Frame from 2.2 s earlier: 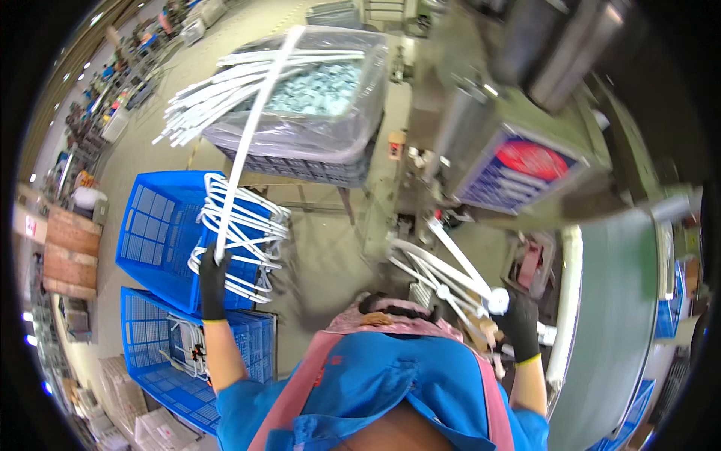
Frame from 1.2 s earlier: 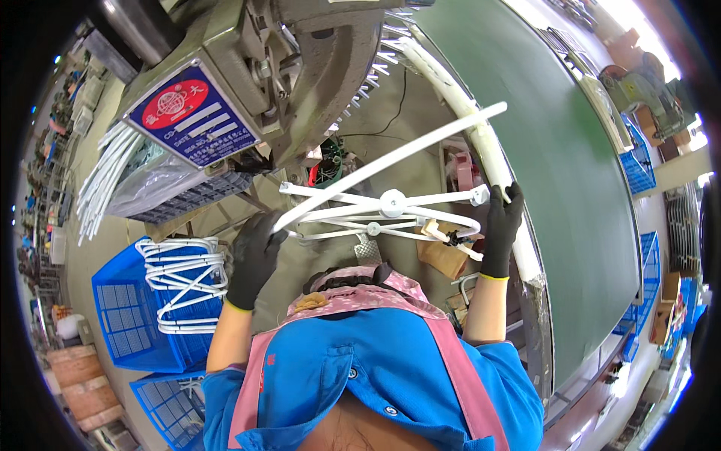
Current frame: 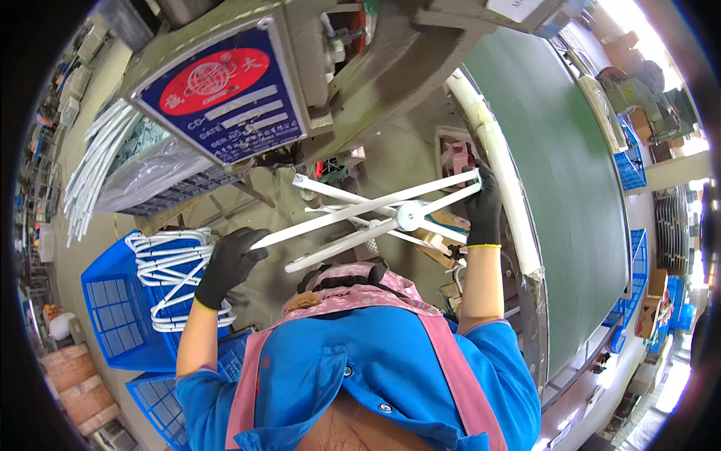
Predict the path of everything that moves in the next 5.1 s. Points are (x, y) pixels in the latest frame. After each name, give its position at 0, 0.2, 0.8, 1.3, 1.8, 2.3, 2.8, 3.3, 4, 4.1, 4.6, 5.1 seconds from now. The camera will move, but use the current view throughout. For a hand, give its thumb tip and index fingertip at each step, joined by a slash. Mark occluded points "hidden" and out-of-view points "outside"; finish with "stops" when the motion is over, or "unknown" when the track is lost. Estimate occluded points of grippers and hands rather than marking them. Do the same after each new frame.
straight white tube: (366, 206) (387, 204) (391, 194) (389, 182) (391, 192) (375, 202) (379, 201) (357, 210) (564, 209) (578, 126) hidden hidden
white folding cross frame: (397, 221) (404, 224) (377, 237) (383, 233) (379, 239) (373, 230) (373, 230) (364, 235) (576, 195) (597, 125) hidden hidden
left hand: (269, 254)/(269, 232) (308, 240)/(307, 215) (310, 205)/(305, 181) (309, 186)/(309, 164) (312, 200)/(308, 157) (288, 186)/(289, 152) (287, 182)/(295, 151) (271, 219)/(278, 179) (426, 237)/(434, 197) (456, 216)/(463, 180) (314, 385)/(314, 387) (242, 417)/(245, 415)
right hand: (484, 168)/(478, 162) (492, 177)/(482, 173) (354, 198)/(346, 183) (352, 185)/(347, 174) (355, 207)/(353, 171) (421, 243)/(414, 207) (423, 238)/(416, 206) (420, 250)/(410, 217) (601, 206)/(596, 181) (621, 163)/(625, 136) (417, 207)/(408, 198) (291, 331)/(285, 325)

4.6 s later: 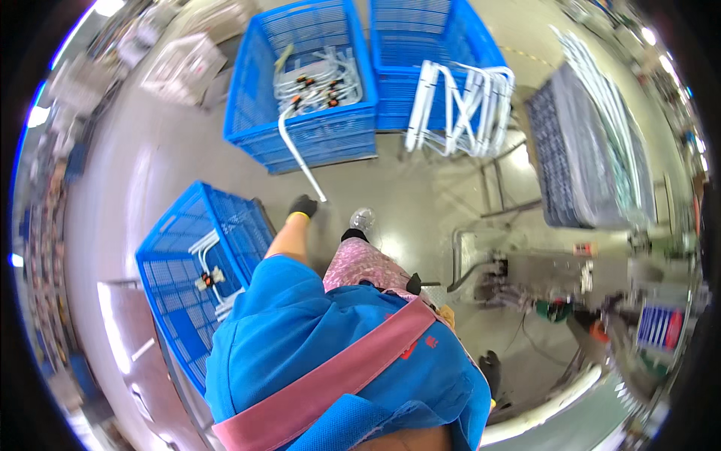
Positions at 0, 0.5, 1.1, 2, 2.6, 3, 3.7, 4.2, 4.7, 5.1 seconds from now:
white U-shaped tube with black and orange clips: (287, 133) (291, 129) (296, 127) (302, 105) (333, 79) (448, 93) (513, 278) (544, 241) stops
white U-shaped tube with end brackets: hidden hidden (469, 85) (468, 82) (534, 77) (498, 214) (553, 304) (540, 243) (540, 228) (539, 224)
left hand: (318, 208)/(312, 207) (297, 110)/(298, 114) (314, 111)/(311, 118) (287, 121)/(284, 123) (294, 97)/(287, 101) (360, 99)/(372, 86) (523, 244)/(525, 246) (595, 196)/(595, 201) (594, 180)/(595, 182) (611, 185)/(613, 191)
right hand: (481, 360)/(487, 353) (420, 224)/(424, 218) (418, 206)/(423, 205) (470, 98)/(474, 104) (549, 127)/(551, 132) (534, 281)/(534, 297) (490, 350)/(495, 358) (517, 308)/(523, 304) (519, 290)/(522, 287) (516, 284)/(519, 282)

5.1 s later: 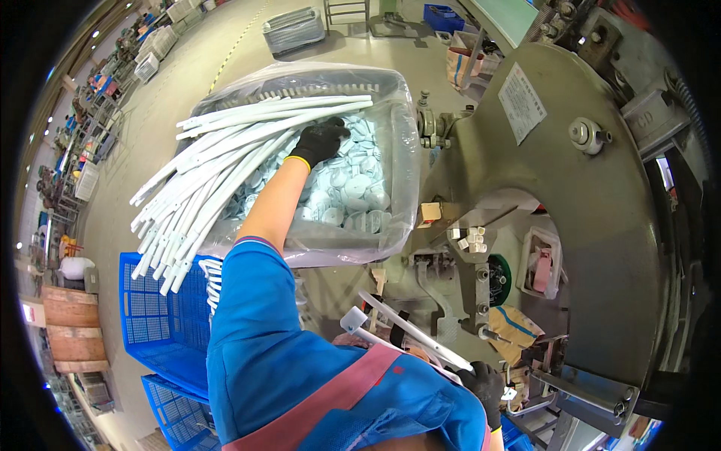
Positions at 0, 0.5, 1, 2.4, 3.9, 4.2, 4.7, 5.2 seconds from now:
white U-shaped tube with black and orange clips: (415, 330) (426, 334) (431, 341) (463, 341) (462, 330) (451, 326) (459, 328) (465, 335)
white U-shaped tube with end brackets: (400, 350) (411, 353) (427, 369) (484, 368) (488, 373) (502, 357) (508, 352) (502, 340)
round white plastic joint disc: hidden hidden (404, 214) (499, 340) stops
left hand: (336, 141)/(344, 134) (325, 158)/(332, 141) (412, 235)/(414, 210) (426, 360)/(420, 353) (419, 339)/(417, 334) (412, 334)/(412, 325) (415, 337)/(415, 328) (421, 342)/(414, 325)
right hand: (460, 380)/(459, 375) (469, 385)/(469, 378) (480, 380)/(477, 373) (532, 328)/(526, 326) (537, 346)/(533, 340) (532, 342)/(531, 331) (532, 340)/(531, 327) (508, 360)/(514, 336)

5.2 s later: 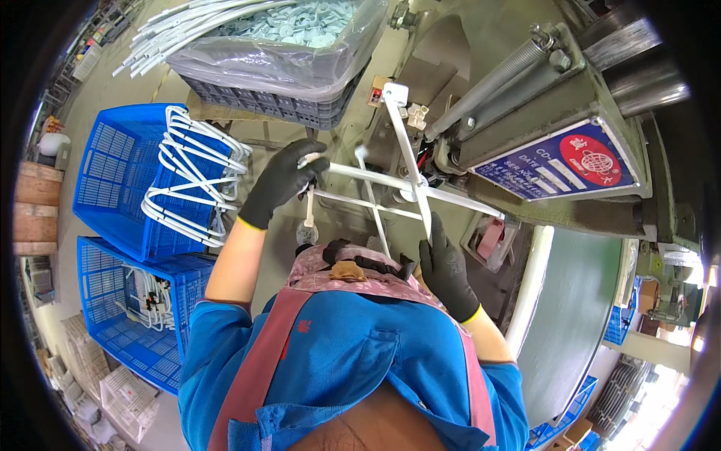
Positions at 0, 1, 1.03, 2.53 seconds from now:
white U-shaped tube with black and orange clips: (377, 180) (368, 185) (370, 184) (391, 186)
white U-shaped tube with end brackets: (416, 184) (414, 193) (415, 192) (424, 198)
round white plastic joint disc: hidden (395, 173) (398, 173) (421, 188)
left hand: (327, 167)/(326, 147) (400, 184)/(409, 161) (408, 190)/(413, 162) (385, 190)/(401, 150)
right hand: (424, 244)/(436, 212) (422, 238)/(432, 204) (422, 238)/(432, 204) (444, 247)/(451, 249)

